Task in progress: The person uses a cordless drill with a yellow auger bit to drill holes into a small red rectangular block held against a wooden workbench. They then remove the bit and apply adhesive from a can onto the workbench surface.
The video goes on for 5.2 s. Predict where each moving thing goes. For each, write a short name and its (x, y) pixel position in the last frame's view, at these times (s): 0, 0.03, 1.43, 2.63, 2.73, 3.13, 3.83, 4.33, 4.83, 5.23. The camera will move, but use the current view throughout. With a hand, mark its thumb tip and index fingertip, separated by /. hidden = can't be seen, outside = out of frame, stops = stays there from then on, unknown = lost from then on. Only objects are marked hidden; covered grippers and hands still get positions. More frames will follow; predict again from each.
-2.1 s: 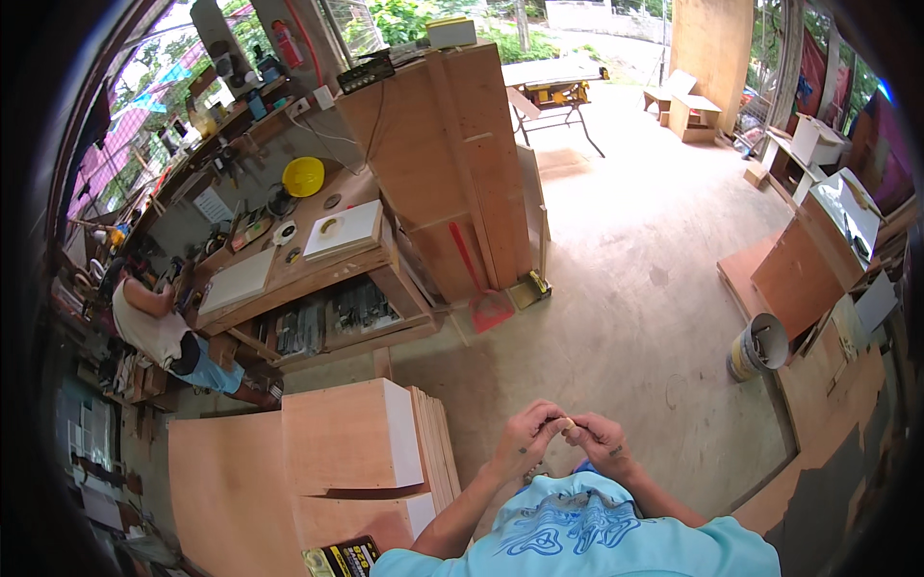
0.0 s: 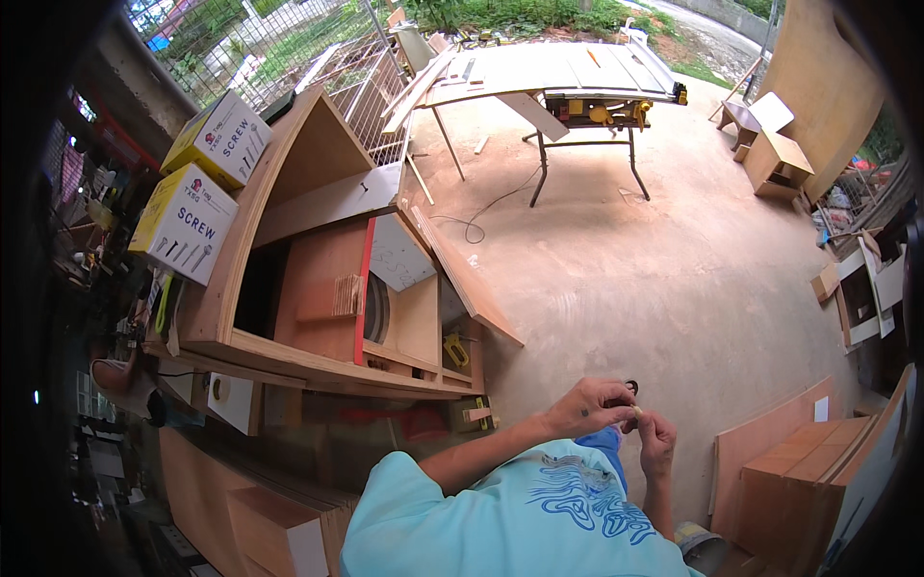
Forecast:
small pale wood piece: (637, 413) (641, 404) (522, 113) hidden hidden (318, 359) (318, 359) hidden hidden hidden
left hand: (628, 416)/(632, 409) (633, 408)/(636, 400) (530, 136)/(527, 144) (312, 388)/(309, 394) (320, 399)/(317, 403) (466, 378)/(461, 383) (687, 383)/(692, 379) (649, 487)/(649, 487) (587, 570)/(589, 570) outside
right hand: (642, 416)/(627, 420) (644, 407)/(630, 411) (541, 150)/(537, 158) (559, 178)/(551, 181) (556, 175)/(550, 179) (559, 183)/(552, 188) (596, 304)/(591, 314) (645, 472)/(640, 482) (576, 562)/(578, 563) outside

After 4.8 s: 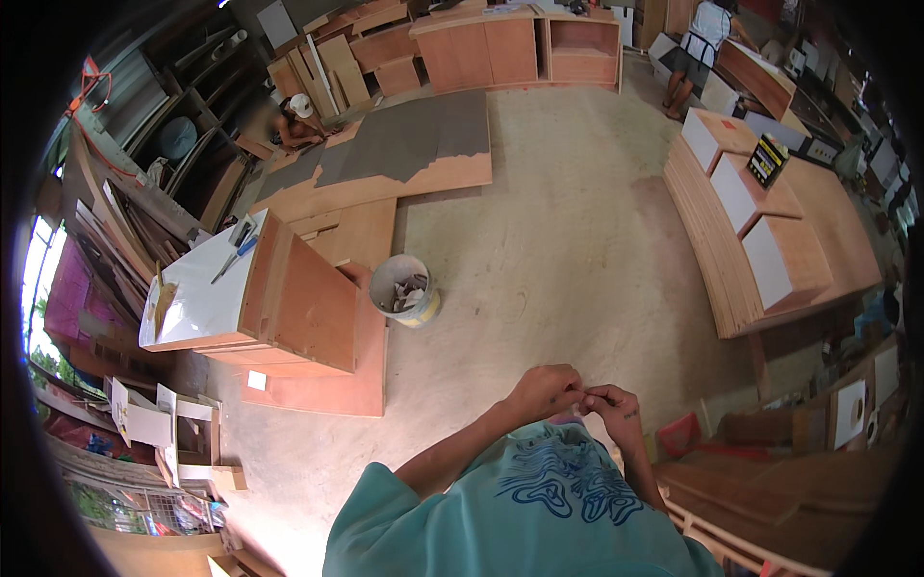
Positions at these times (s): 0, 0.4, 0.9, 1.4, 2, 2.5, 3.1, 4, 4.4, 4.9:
left hand: (580, 397)/(574, 392) (636, 322)/(630, 315) (633, 233)/(626, 226) (644, 159)/(641, 152) (648, 122)/(649, 121) (636, 98)/(634, 100) (647, 82)/(644, 82) (746, 145)/(757, 151) (735, 144)/(746, 155) (718, 141)/(724, 133)
right hand: (587, 401)/(582, 396) (646, 326)/(642, 327) (641, 237)/(639, 237) (648, 166)/(649, 168) (663, 125)/(663, 129) (639, 94)/(642, 100) (663, 78)/(665, 81) (739, 158)/(752, 171) (738, 166)/(739, 179) (735, 162)/(744, 177)

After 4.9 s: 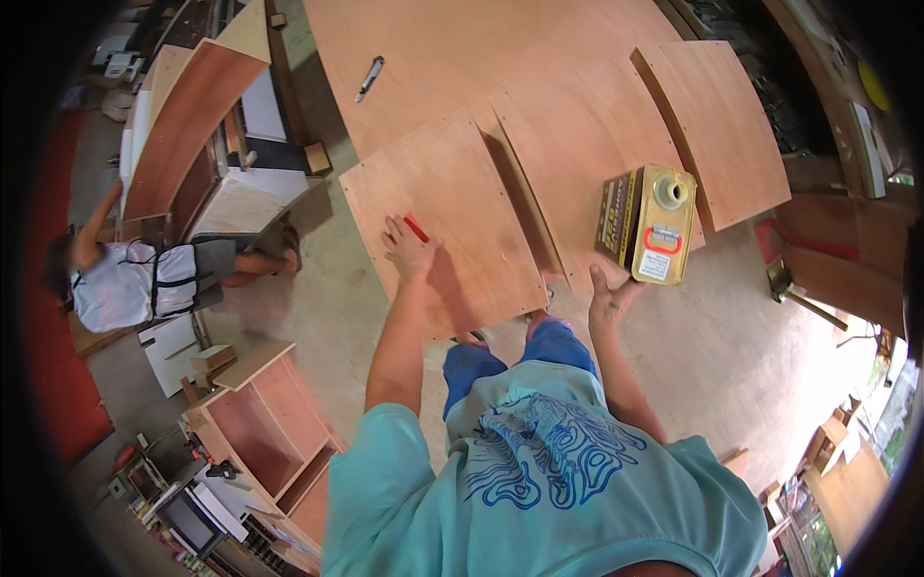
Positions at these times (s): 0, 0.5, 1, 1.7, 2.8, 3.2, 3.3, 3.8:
black and yellow adhesive can: (648, 224) (653, 219) (501, 303) (421, 282) (384, 235) (376, 195) (375, 193) (370, 184)
small red rectangular spreader: (416, 228) (427, 271) (351, 380) (375, 379) (368, 396) (386, 403) (390, 405) (414, 413)
left hand: (438, 243)/(396, 220) (429, 258)/(416, 250) (344, 363)/(347, 363) (372, 370)/(374, 368) (365, 390)/(369, 388) (451, 436)/(455, 439) (458, 431)/(462, 434) (412, 412)/(413, 408)
right hand: (594, 266)/(648, 260) (617, 241)/(674, 251) (515, 330)/(573, 308) (466, 317)/(501, 274) (437, 244)/(420, 180) (422, 198)/(390, 135) (420, 195)/(386, 134) (409, 184)/(375, 126)

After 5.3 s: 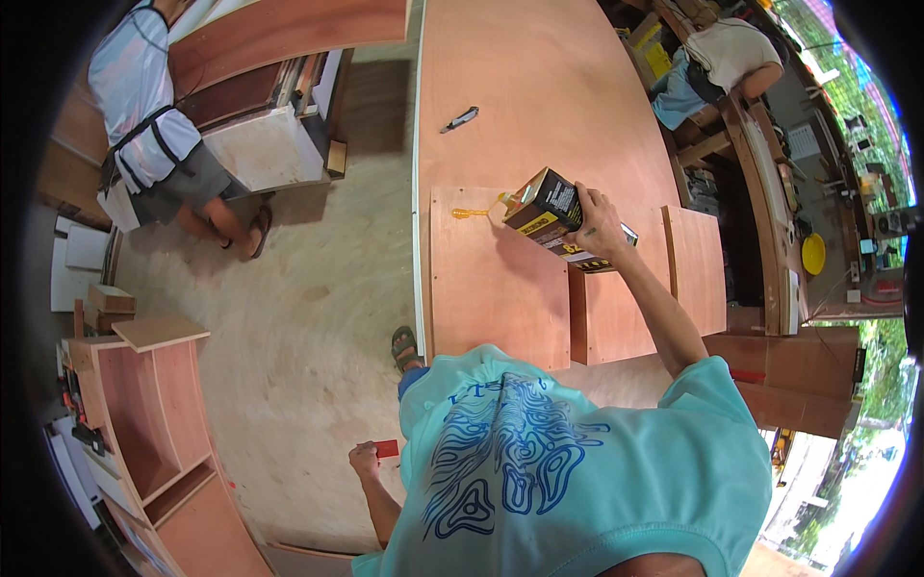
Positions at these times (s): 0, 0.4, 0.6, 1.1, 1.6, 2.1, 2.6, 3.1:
black and yellow adhesive can: (560, 219) (605, 241) (619, 239) (615, 236) (584, 227) (570, 224) (619, 241) (617, 243)
small red rectangular spreader: (385, 449) (383, 448) (385, 438) (381, 432) (393, 439) (392, 443) (391, 436) (379, 425)
left hand: (372, 448)/(374, 445) (370, 445)/(372, 443) (372, 435)/(374, 433) (369, 429)/(370, 426) (379, 437)/(380, 434) (378, 441)/(380, 439) (379, 431)/(382, 431) (368, 420)/(369, 418)
right hand: (569, 239)/(580, 183) (612, 260)/(630, 212) (626, 260)/(648, 211) (622, 258)/(640, 207) (595, 250)/(609, 193) (583, 248)/(601, 192) (623, 262)/(650, 212) (624, 264)/(654, 218)

